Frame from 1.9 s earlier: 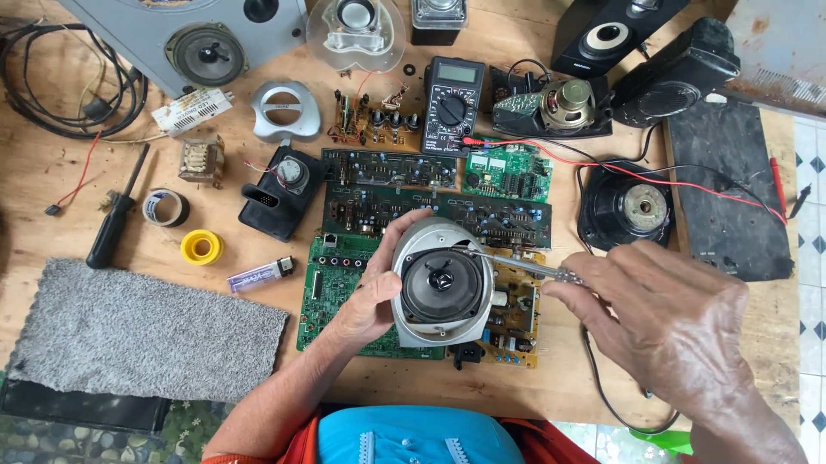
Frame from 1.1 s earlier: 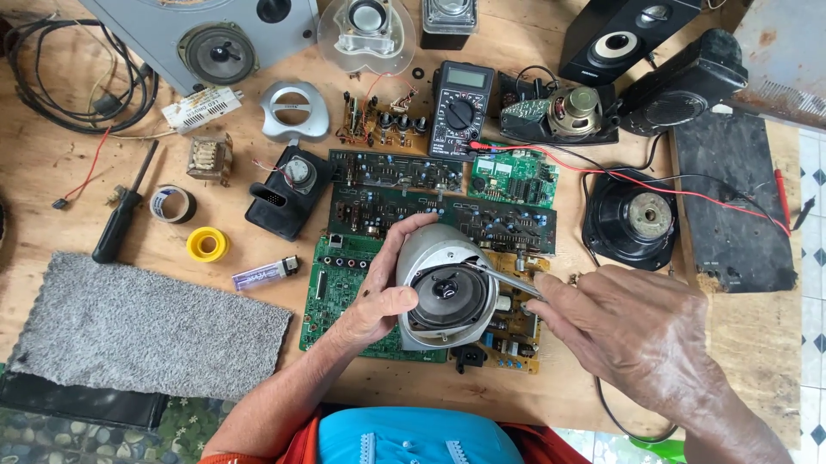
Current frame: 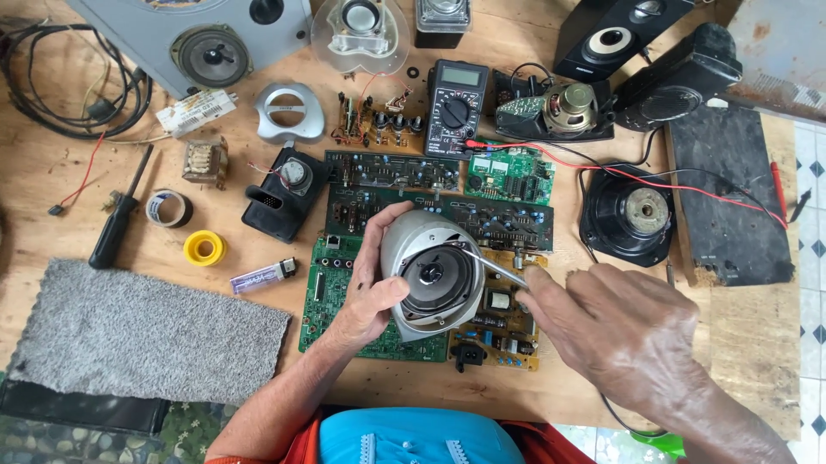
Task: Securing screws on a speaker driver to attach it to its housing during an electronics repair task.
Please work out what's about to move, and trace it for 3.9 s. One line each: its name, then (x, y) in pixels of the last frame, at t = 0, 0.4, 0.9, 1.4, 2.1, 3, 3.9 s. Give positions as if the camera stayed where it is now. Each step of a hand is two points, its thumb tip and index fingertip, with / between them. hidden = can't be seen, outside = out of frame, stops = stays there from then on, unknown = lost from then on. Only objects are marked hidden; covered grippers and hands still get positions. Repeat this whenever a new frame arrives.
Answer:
silver speaker housing with black driver: (434, 275) (430, 272) (420, 266) (420, 264) (417, 269) (422, 266) (427, 270)
slim clear-handled screwdriver: (529, 285) (527, 289) (517, 283) (516, 303) (513, 318) (481, 332) (486, 327)
left hand: (404, 284)/(406, 206) (404, 282)/(402, 206) (392, 273)/(391, 201) (390, 272)/(389, 200) (378, 274)/(392, 200) (388, 277)/(391, 200) (395, 277)/(401, 203)
right hand: (521, 287)/(535, 282) (523, 289)/(532, 288) (504, 287)/(521, 279) (506, 311)/(520, 302) (502, 319)/(517, 312) (465, 340)/(476, 318) (470, 328)/(483, 325)

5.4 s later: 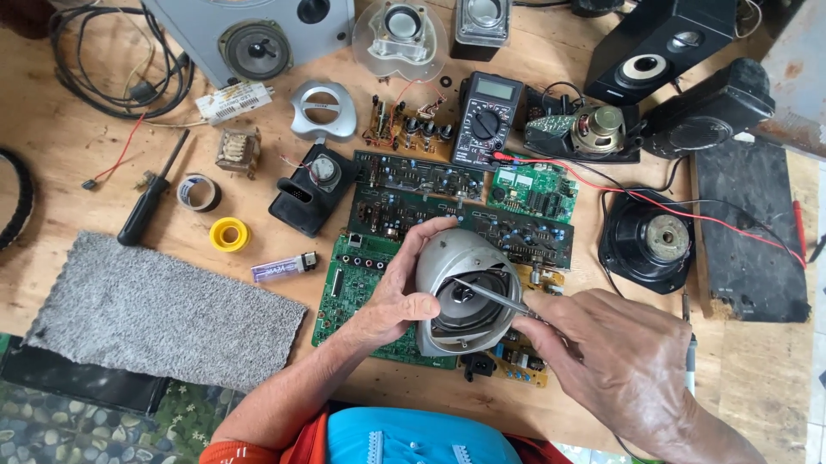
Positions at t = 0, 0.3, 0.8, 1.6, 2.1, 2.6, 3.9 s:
silver speaker housing with black driver: (466, 293) (470, 295) (466, 296) (458, 282) (451, 275) (451, 276) (457, 287)
slim clear-handled screwdriver: (529, 312) (532, 315) (547, 300) (551, 290) (554, 293) (540, 293) (497, 299)
left hand: (435, 305)/(452, 221) (442, 308)/(441, 207) (433, 296)/(439, 209) (426, 280)/(437, 208) (423, 279)/(434, 207) (425, 275)/(434, 212) (426, 276)/(453, 221)
right hand: (518, 316)/(531, 303) (517, 316)/(534, 305) (534, 311)/(546, 296) (538, 291)/(553, 278) (538, 294)/(559, 288) (532, 288)/(556, 301) (486, 303)/(499, 291)

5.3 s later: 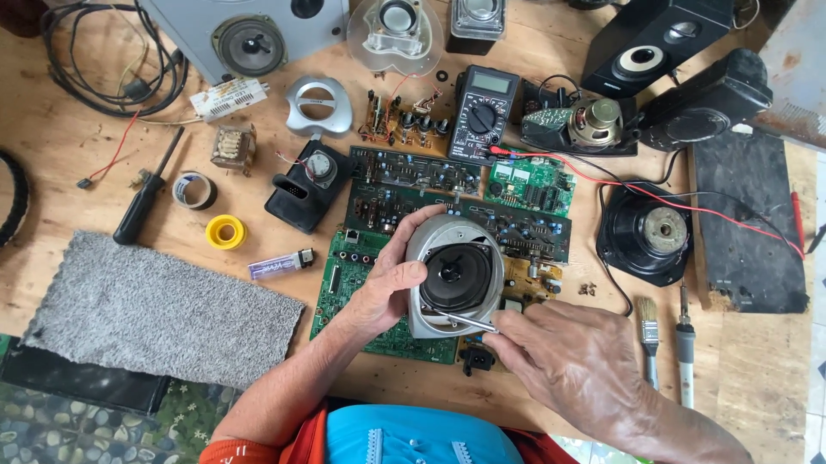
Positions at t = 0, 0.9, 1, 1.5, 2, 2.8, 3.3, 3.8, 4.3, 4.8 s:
silver speaker housing with black driver: (453, 275) (451, 269) (449, 267) (449, 267) (449, 268) (458, 276) (416, 241) (436, 253) (437, 257) (436, 260)
slim clear-handled screwdriver: (502, 331) (540, 312) (534, 312) (537, 328) (549, 316) (560, 325) (571, 325) (578, 325) (583, 325) (583, 337)
left hand: (422, 270)/(443, 208) (426, 269)/(434, 204) (423, 266)/(431, 203) (420, 263)/(431, 202) (421, 266)/(433, 203) (426, 279)/(441, 203) (361, 223)/(434, 200) (389, 230)/(430, 210) (390, 235)/(428, 216) (390, 232)/(425, 218)
right hand: (486, 332)/(508, 334) (529, 312)/(555, 325) (527, 314)/(551, 326) (520, 322)/(549, 333) (534, 313)/(565, 326) (554, 336)/(568, 319) outside (669, 337)/(672, 321) (578, 337)/(583, 323) (627, 309)/(630, 301)

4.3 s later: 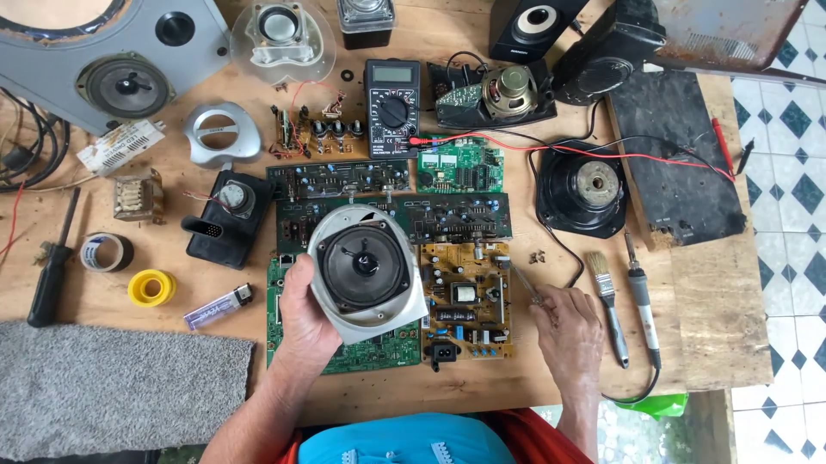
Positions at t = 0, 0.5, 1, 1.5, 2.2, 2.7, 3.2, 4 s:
silver speaker housing with black driver: (365, 269) (369, 271) (382, 278) (392, 283) (394, 284) (403, 294) stops
slim clear-handled screwdriver: (537, 296) (532, 313) stops
left hand: (306, 261)/(350, 229) (310, 256)/(350, 231) (337, 261)/(359, 225) (343, 274)/(366, 219) (344, 281)/(374, 225) (351, 284)/(378, 230) (355, 278)/(381, 233) (357, 276)/(383, 235)
right hand: (538, 307)/(539, 293) (572, 272)/(574, 264) (546, 252)/(551, 251) (547, 250)/(554, 257) (544, 244)/(543, 251) (370, 255)/(373, 263) (357, 263)/(368, 256) (365, 270)/(361, 267)

